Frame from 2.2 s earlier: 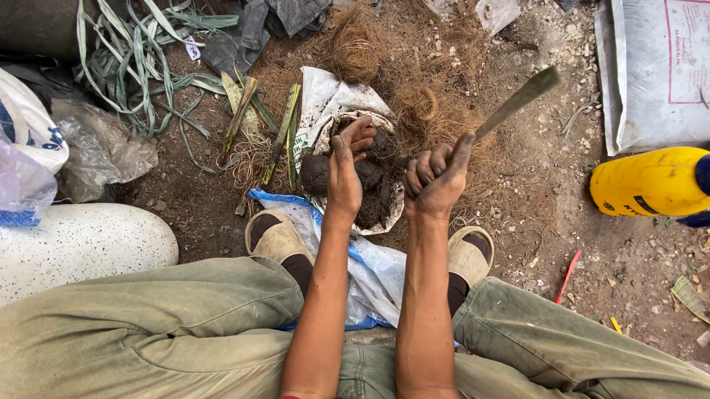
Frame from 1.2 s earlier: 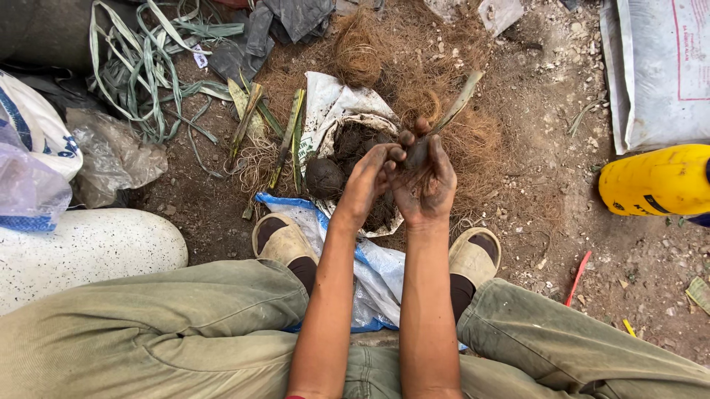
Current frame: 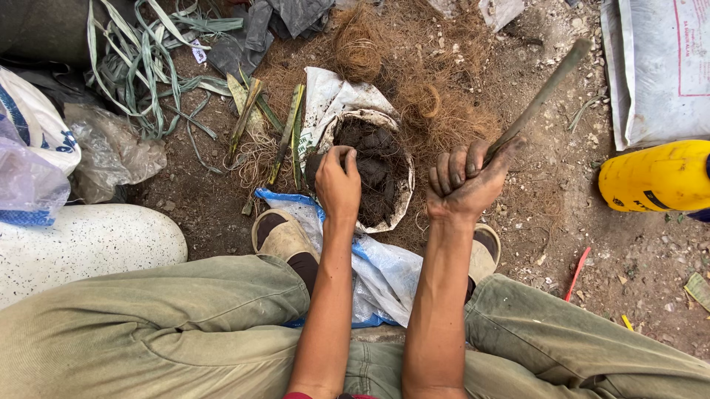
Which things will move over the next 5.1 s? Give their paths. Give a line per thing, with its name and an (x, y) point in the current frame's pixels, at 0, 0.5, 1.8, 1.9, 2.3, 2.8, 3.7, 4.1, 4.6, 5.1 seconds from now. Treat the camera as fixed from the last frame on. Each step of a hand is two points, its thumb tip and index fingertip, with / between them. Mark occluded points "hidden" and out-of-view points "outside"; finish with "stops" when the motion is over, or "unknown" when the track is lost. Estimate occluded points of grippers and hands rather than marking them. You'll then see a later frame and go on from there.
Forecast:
green plant stalk with soil root ball: (506, 137) (464, 115) (435, 123) (432, 119) (450, 119) (335, 120) (312, 145) (334, 143) (355, 140) (327, 136)
left hand: (350, 154)/(348, 153) (331, 138)/(346, 136) (343, 139)/(354, 134) (343, 139)/(355, 135) (342, 140)/(354, 134) (344, 132)/(349, 127) (326, 137)/(348, 141) (354, 145)/(352, 136) (373, 152)/(363, 141) (336, 139)/(348, 159)
right hand: (524, 145)/(480, 172) (463, 130)/(434, 156) (455, 126)/(417, 157) (439, 135)/(413, 141) (447, 133)/(421, 160) (407, 133)/(379, 130) (369, 162)/(391, 141) (376, 155)/(391, 140) (389, 150)/(397, 134) (383, 155)/(388, 137)

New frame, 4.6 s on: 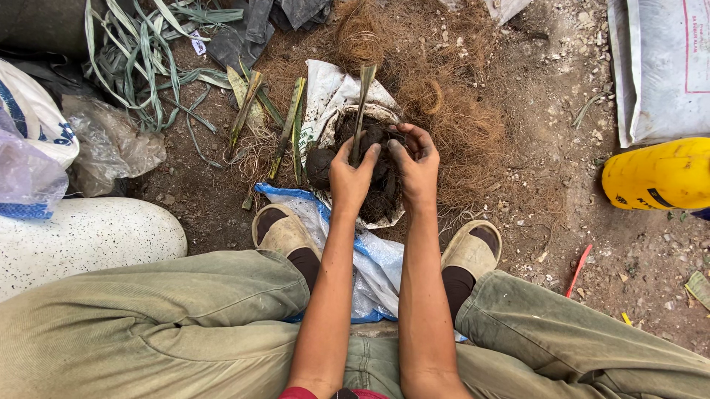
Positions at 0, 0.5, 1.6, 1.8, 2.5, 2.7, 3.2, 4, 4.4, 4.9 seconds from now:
green plant stalk with soil root ball: (358, 133) (331, 129) (354, 123) (349, 126) (345, 172) (362, 168) (361, 159) (378, 142) (384, 143) (348, 140)
left hand: (377, 145)/(366, 134) (339, 131)/(351, 152) (374, 137)/(375, 143) (366, 132)/(371, 142) (379, 185)/(378, 179) (383, 184)/(380, 189) (394, 172)/(394, 166) (403, 169)/(403, 162) (401, 174)/(404, 174) (341, 153)/(357, 129)
right hand: (393, 144)/(402, 127) (387, 148)/(392, 130) (373, 151)/(380, 122) (376, 150)/(395, 136) (393, 182)/(390, 172) (409, 193)/(404, 187) (406, 184)/(412, 161) (423, 165)/(417, 163) (419, 165)/(403, 180) (396, 177)/(406, 149)

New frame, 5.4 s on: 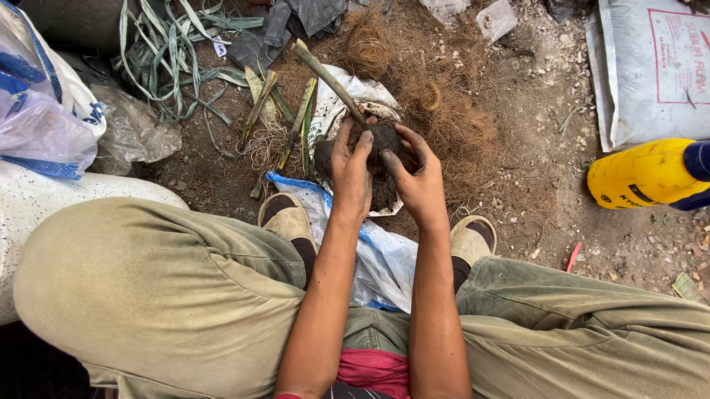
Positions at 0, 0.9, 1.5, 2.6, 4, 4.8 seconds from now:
green plant stalk with soil root ball: (359, 119) (441, 141) (451, 142) (422, 128) stops
left hand: (366, 135)/(364, 115) (412, 145)/(410, 136) (409, 157)/(416, 142) (347, 140)/(375, 132) (336, 139)/(361, 131) (338, 138)/(364, 131)
right hand: (382, 155)/(393, 127) (436, 133)/(418, 139) (440, 144)/(419, 159) (413, 132)/(399, 137) (426, 135)/(402, 137) (426, 128)/(406, 152)

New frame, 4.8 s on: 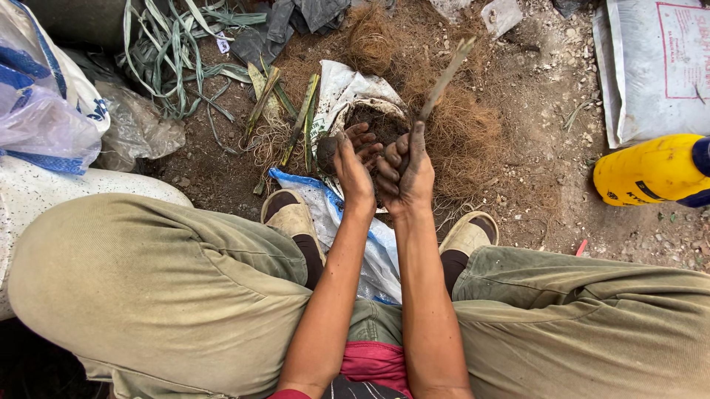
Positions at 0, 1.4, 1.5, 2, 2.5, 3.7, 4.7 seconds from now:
green plant stalk with soil root ball: (422, 120) (385, 130) (386, 131) (405, 126) (407, 117) (407, 119) (424, 134)
left hand: (338, 134)/(365, 128) (338, 123)/(361, 145) (330, 122)/(357, 137) (334, 132)/(373, 122) (325, 134)/(357, 125) (333, 130)/(361, 125) (337, 130)/(363, 127)
right hand: (426, 123)/(405, 147) (369, 135)/(356, 145) (368, 134)/(352, 142) (416, 122)/(393, 142) (420, 123)/(394, 116) (414, 127)/(390, 129) (418, 135)/(407, 140)

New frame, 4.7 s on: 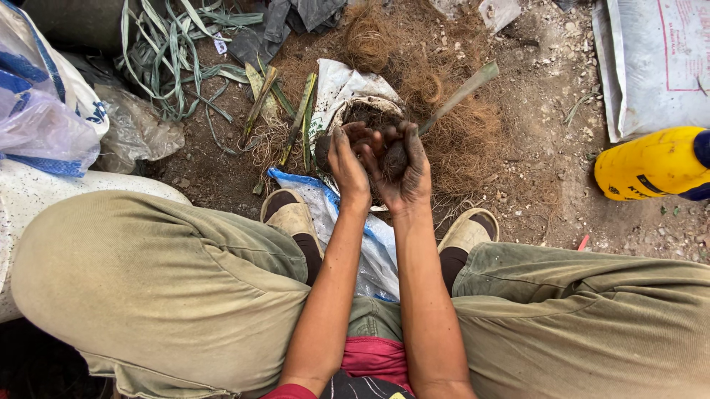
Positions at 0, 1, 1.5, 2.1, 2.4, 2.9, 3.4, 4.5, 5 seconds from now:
green plant stalk with soil root ball: (422, 131) (410, 114) (356, 112) (345, 117) (345, 115) (343, 117) (346, 117) (348, 115) (352, 111)
left hand: (335, 129)/(361, 126) (343, 127)/(362, 125) (352, 124)/(357, 122) (340, 129)/(347, 126) (346, 127)/(352, 127) (341, 128)/(349, 127) (344, 129)/(351, 129) (343, 127)/(346, 121) (345, 128)/(358, 125)
right hand: (416, 132)/(405, 137) (399, 123)/(385, 136) (422, 128)/(409, 126) (401, 165)/(410, 166) (420, 149)/(412, 151) (416, 155)/(424, 152) (386, 155)/(398, 131) (379, 137)/(388, 115) (369, 143)/(379, 115)

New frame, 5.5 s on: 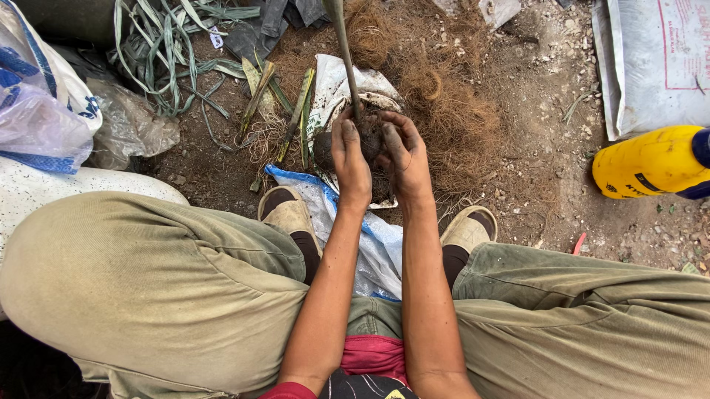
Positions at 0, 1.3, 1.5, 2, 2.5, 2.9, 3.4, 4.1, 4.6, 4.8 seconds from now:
green plant stalk with soil root ball: (357, 109) (411, 114) (417, 116) (421, 114) (423, 116) (431, 116) (426, 109) (412, 114) (422, 116) (417, 113)
left hand: (345, 125)/(358, 110) (334, 131)/(343, 112) (323, 135)/(339, 116) (324, 135)/(345, 121) (326, 134)/(352, 124) (330, 133)/(353, 124) (330, 131)/(356, 124) stops
right hand: (387, 130)/(385, 118) (404, 121)/(391, 122) (413, 120)/(397, 132) (417, 114)/(401, 117) (415, 112)/(406, 138) (436, 120)/(414, 127) (425, 110)/(403, 130) (414, 118)/(394, 122) (415, 110)/(400, 133) (422, 109)/(400, 103)

